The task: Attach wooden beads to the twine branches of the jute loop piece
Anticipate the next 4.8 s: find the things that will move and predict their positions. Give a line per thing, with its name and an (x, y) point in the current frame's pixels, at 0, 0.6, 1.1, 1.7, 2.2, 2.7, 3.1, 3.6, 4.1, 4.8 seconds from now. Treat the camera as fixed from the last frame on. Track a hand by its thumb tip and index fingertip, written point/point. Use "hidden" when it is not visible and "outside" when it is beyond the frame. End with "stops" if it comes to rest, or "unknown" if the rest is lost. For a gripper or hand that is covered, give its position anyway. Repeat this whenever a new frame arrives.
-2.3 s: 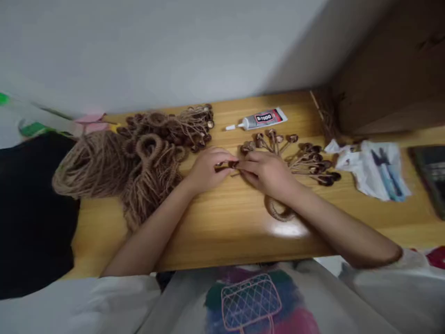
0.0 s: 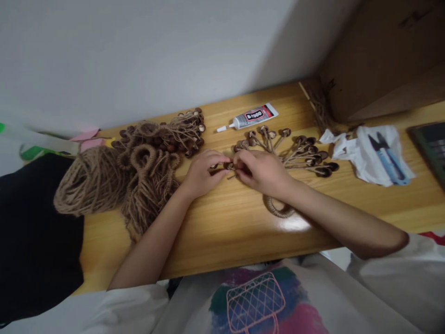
right hand: (239, 170)/(235, 165) (247, 163)/(238, 143) (237, 171)/(230, 151) (240, 172)/(231, 151) (242, 172)/(235, 149) (243, 171)/(236, 150) (241, 170)/(235, 151) (242, 170)/(236, 150) (240, 172)/(232, 153) (239, 171)/(230, 153)

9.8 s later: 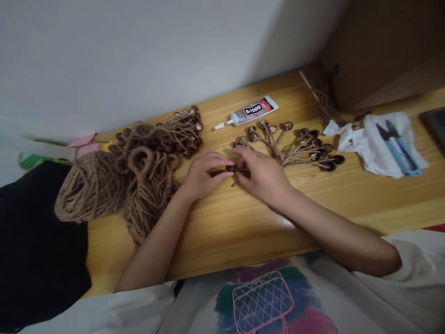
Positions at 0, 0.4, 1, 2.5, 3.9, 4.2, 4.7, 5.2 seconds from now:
jute loop piece with beaded twine branches: (284, 163) (291, 155) (285, 161) (287, 160) (287, 154) stops
right hand: (238, 171)/(229, 153) (245, 169)/(238, 164) (242, 169)/(236, 170) (241, 172)/(235, 170) (246, 168)/(245, 144) stops

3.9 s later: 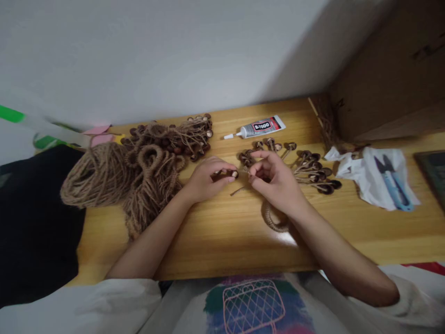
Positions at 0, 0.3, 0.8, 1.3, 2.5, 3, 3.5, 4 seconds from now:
right hand: (249, 179)/(251, 157) (251, 178)/(253, 157) (252, 178)/(253, 156) (250, 180)/(252, 157) (249, 179)/(243, 160) (250, 179)/(240, 162) stops

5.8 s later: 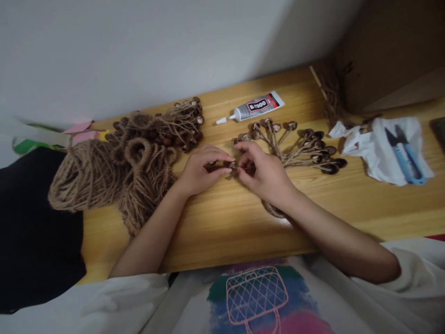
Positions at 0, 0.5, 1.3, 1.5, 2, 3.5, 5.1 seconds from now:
B-7000 glue tube: (257, 107) (257, 107) (257, 107) (257, 107) (257, 107) (317, 150) (342, 155)
left hand: (235, 171)/(235, 163) (236, 171)/(235, 164) (235, 170)/(235, 163) (235, 172)/(234, 162) (231, 156)/(226, 153) (313, 166)/(310, 136) (299, 191)/(291, 174)
right hand: (241, 170)/(233, 150) (240, 170)/(231, 150) (241, 169)/(235, 153) (247, 155)/(245, 150) (296, 164)/(266, 159) (417, 91)/(323, 114) (414, 100)/(387, 81)

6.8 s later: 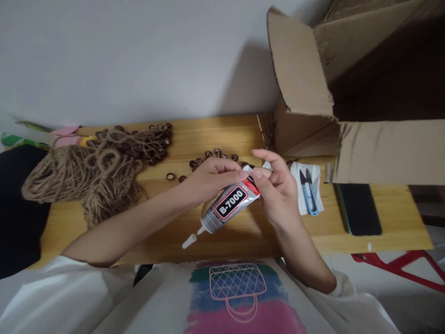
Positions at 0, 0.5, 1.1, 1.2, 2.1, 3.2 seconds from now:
B-7000 glue tube: (228, 204) (233, 220) (180, 228) (173, 233) (207, 242) (219, 241)
left hand: (251, 176)/(240, 188) (246, 184)/(236, 197) (193, 190)/(186, 208) (186, 191)/(180, 211) (229, 211)/(209, 223) (233, 192)/(202, 201)
right hand: (253, 171)/(253, 155) (249, 178)/(250, 159) (189, 193)/(202, 162) (180, 198)/(195, 161) (227, 196)/(237, 160) (240, 195)/(244, 165)

